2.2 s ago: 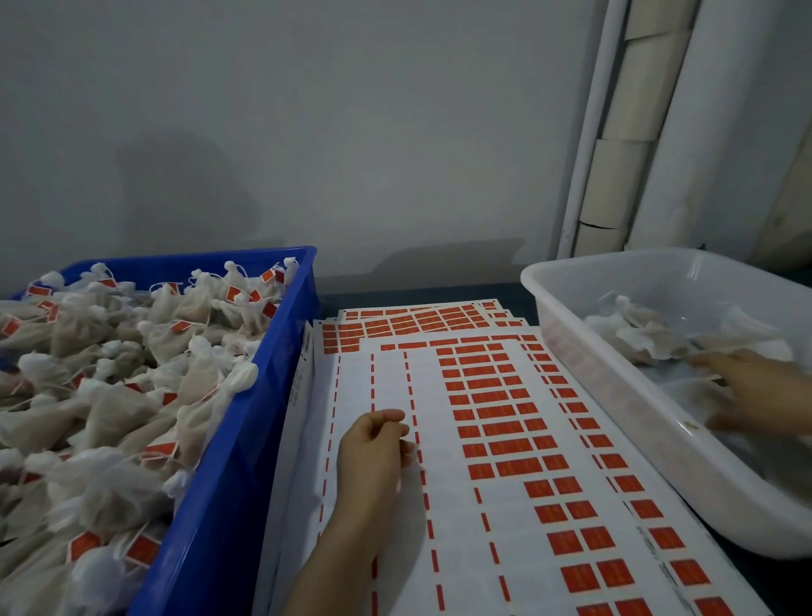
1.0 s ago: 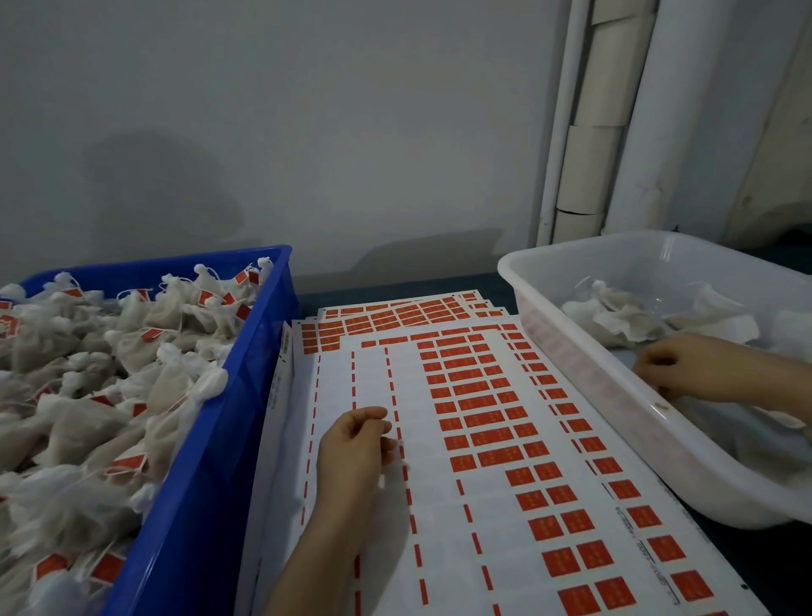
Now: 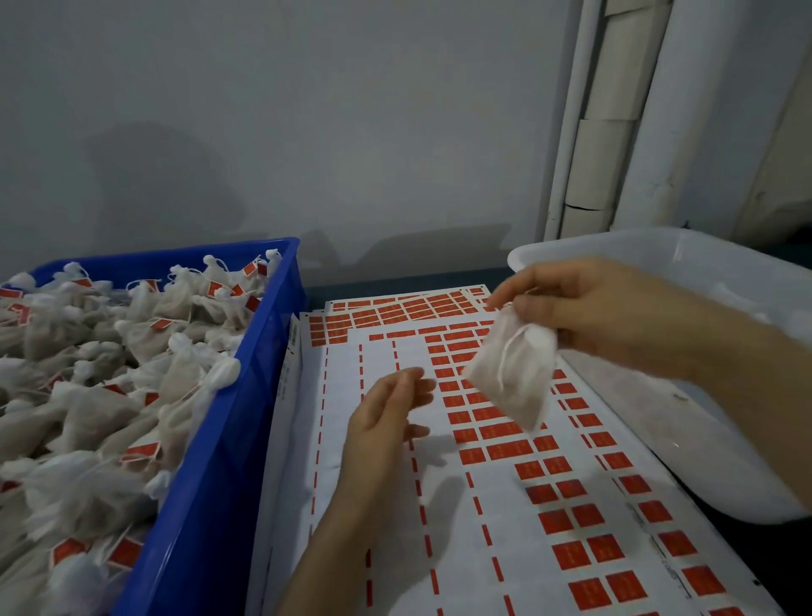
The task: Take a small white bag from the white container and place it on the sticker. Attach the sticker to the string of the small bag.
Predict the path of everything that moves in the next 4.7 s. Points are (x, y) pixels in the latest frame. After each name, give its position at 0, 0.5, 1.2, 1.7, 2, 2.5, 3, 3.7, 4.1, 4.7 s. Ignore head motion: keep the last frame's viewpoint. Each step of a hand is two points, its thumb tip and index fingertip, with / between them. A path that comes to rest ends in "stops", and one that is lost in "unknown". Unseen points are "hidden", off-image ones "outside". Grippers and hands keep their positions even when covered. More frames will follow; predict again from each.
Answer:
small white drawstring bag: (514, 368) (427, 415) (430, 417) (408, 426) (414, 431) (414, 433) (412, 433) hidden hidden (395, 423)
left hand: (412, 370)/(428, 364) (431, 386)/(425, 395) (433, 387)/(418, 390) (421, 384)/(414, 387) (430, 390)/(428, 394) (438, 400)/(422, 394) (424, 403)/(422, 395) (394, 395)/(418, 421) (412, 398)/(422, 420) (397, 449)/(375, 431)
right hand: (505, 295)/(488, 299) (421, 372)/(427, 359) (446, 380)/(449, 381) (438, 396)/(441, 394) (458, 376)/(463, 388) (467, 372)/(473, 379) (478, 372)/(475, 367) (434, 402)/(416, 405) (422, 408)/(413, 415) (407, 442)/(404, 434)

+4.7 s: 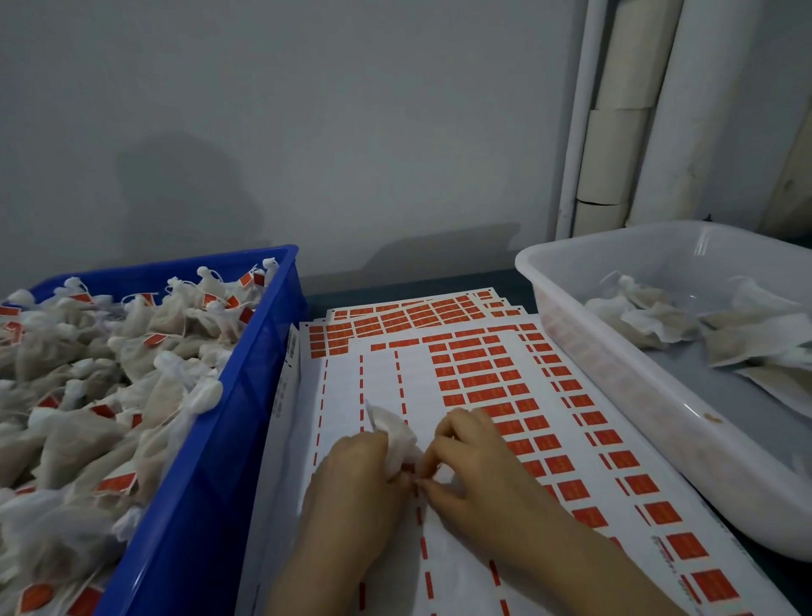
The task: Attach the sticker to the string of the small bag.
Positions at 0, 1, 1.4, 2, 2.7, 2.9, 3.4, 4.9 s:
small white drawstring bag: (396, 442) (407, 441) (411, 439) (396, 426) (445, 474) (445, 473) (443, 479) (427, 508)
left hand: (399, 469)/(376, 449) (383, 423)/(389, 453) (400, 410)/(411, 409) (393, 410)/(407, 403) (423, 428)/(442, 447) (436, 435)/(448, 444) (428, 431)/(450, 449) (433, 425)/(447, 418)
right hand: (406, 466)/(404, 456) (415, 464)/(424, 463) (413, 459)/(418, 460) (398, 461)/(399, 431) (429, 435)/(427, 421) (431, 432)/(434, 423) (462, 410)/(441, 413) (437, 435)/(416, 439)

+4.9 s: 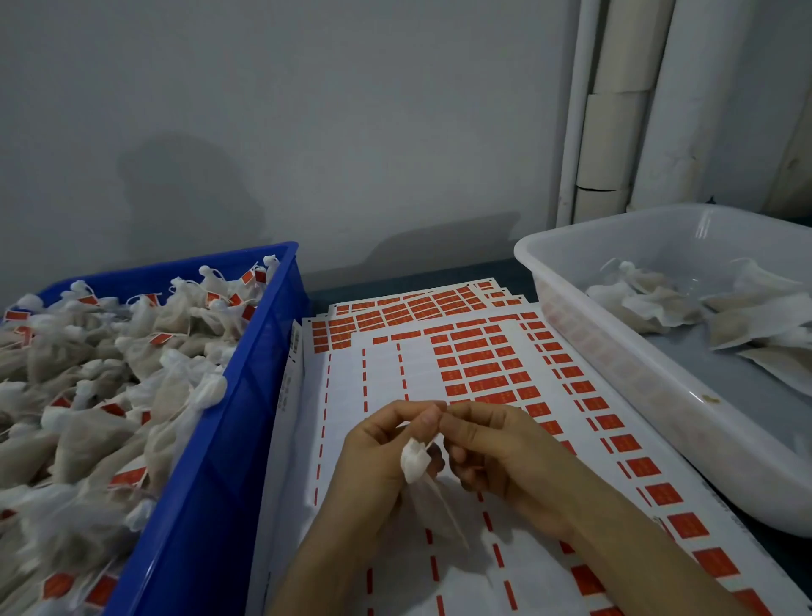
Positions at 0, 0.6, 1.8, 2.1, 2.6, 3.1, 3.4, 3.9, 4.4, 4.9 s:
small white drawstring bag: (429, 493) (446, 468) (437, 449) (454, 502) (471, 533) (474, 523) (457, 535) (450, 534) (446, 538) (440, 535)
left hand: (433, 413)/(447, 406) (449, 406)/(452, 390) (450, 421)/(451, 439) (432, 390)/(456, 447) (487, 449)/(495, 463) (449, 417)/(476, 412) (454, 419)/(470, 422) (432, 415)/(442, 433) (428, 409)/(437, 422) (427, 423)/(435, 445)
right hand: (437, 422)/(417, 427) (455, 401)/(440, 399) (487, 379)/(486, 378) (474, 378)/(467, 385) (473, 382)/(467, 388) (459, 390)/(454, 399) (451, 397)/(451, 403) (473, 448)/(470, 429) (468, 482)/(468, 435) (468, 472)/(462, 447)

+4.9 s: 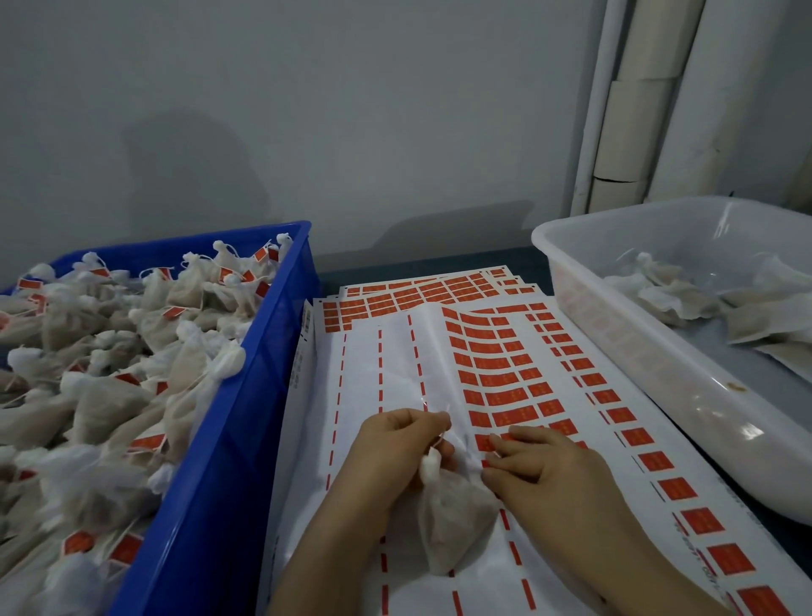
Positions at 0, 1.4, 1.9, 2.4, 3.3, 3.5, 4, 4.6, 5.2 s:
small white drawstring bag: (452, 514) (452, 516) (451, 519) (450, 520) (450, 513) (455, 504) (454, 493) (458, 495) (463, 495)
red sticker label: hidden hidden hidden hidden (519, 443) (540, 416) (495, 317) (455, 390) (459, 387)
left hand: (442, 404)/(448, 427) (446, 408)/(451, 425) (457, 418)/(452, 435) (456, 418)/(451, 436) (446, 393)/(455, 400) (449, 380)/(456, 386) (440, 378)/(448, 378) (447, 388)/(462, 381) (438, 371)/(465, 379)
right hand: (482, 455)/(475, 430) (471, 459)/(473, 425) (476, 452)/(476, 432) (486, 444)/(482, 423) (515, 427)/(519, 425) (542, 404)/(545, 411) (495, 329)/(495, 306) (461, 391)/(458, 351) (459, 383)/(466, 352)

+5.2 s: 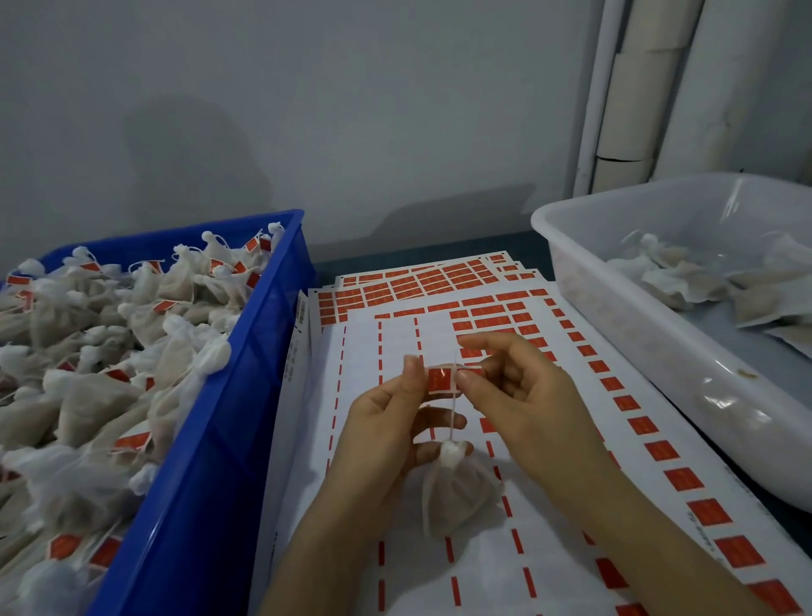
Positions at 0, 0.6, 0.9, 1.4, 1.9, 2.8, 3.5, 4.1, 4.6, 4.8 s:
small white drawstring bag: (458, 490) (454, 488) (451, 490) (457, 480) (447, 465) stops
red sticker label: (453, 378) (447, 382) (450, 384) (451, 376) (453, 373) (457, 374) (451, 363) (456, 362) stops
left hand: (431, 362)/(461, 369) (465, 390)/(451, 350) (471, 390)/(451, 353) (463, 384)/(430, 376) (455, 385)/(456, 351) (463, 391)/(462, 362) (436, 369)/(452, 359) stops
right hand: (452, 374)/(460, 341) (458, 366)/(462, 369) (460, 368)/(466, 370) (461, 366)/(467, 369) (471, 358)/(471, 362) (463, 365)/(457, 355) (461, 374)/(457, 357) (463, 369)/(482, 351) (459, 365)/(489, 360) (460, 364)/(487, 356)

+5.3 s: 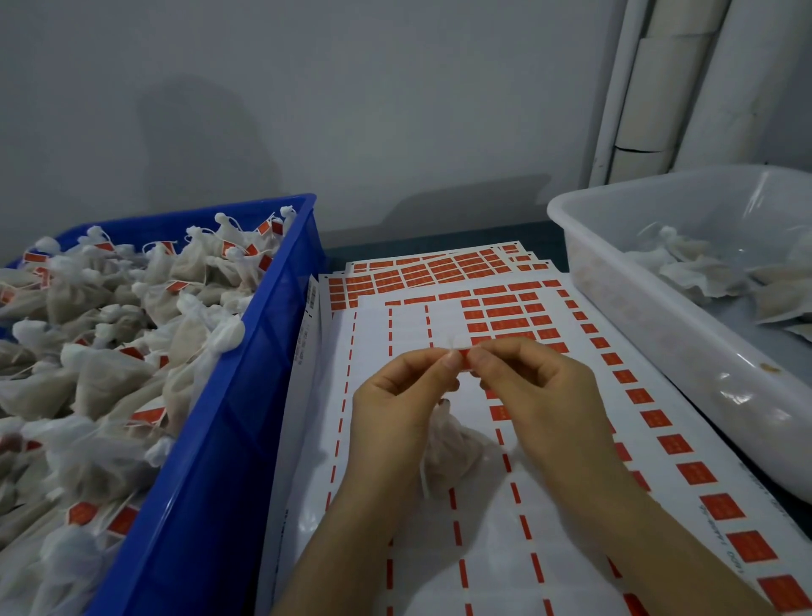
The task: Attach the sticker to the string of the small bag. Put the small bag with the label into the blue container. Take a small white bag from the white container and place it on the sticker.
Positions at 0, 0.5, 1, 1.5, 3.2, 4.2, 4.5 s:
small white drawstring bag: (450, 451) (445, 449) (471, 428) (462, 410) (110, 462) stops
red sticker label: (464, 359) (449, 358) (493, 336) (515, 330) (192, 433) stops
left hand: (454, 357)/(457, 348) (436, 348)/(440, 344) (494, 372)/(479, 347) (475, 374)/(480, 377) (435, 383)/(450, 375) (458, 389)/(466, 378) (466, 392)/(473, 379)
right hand: (477, 358)/(474, 347) (463, 371)/(461, 358) (500, 328)/(496, 331) (506, 330)/(491, 328) (432, 292)/(412, 285) (621, 264)/(640, 257) (636, 272)/(647, 258)

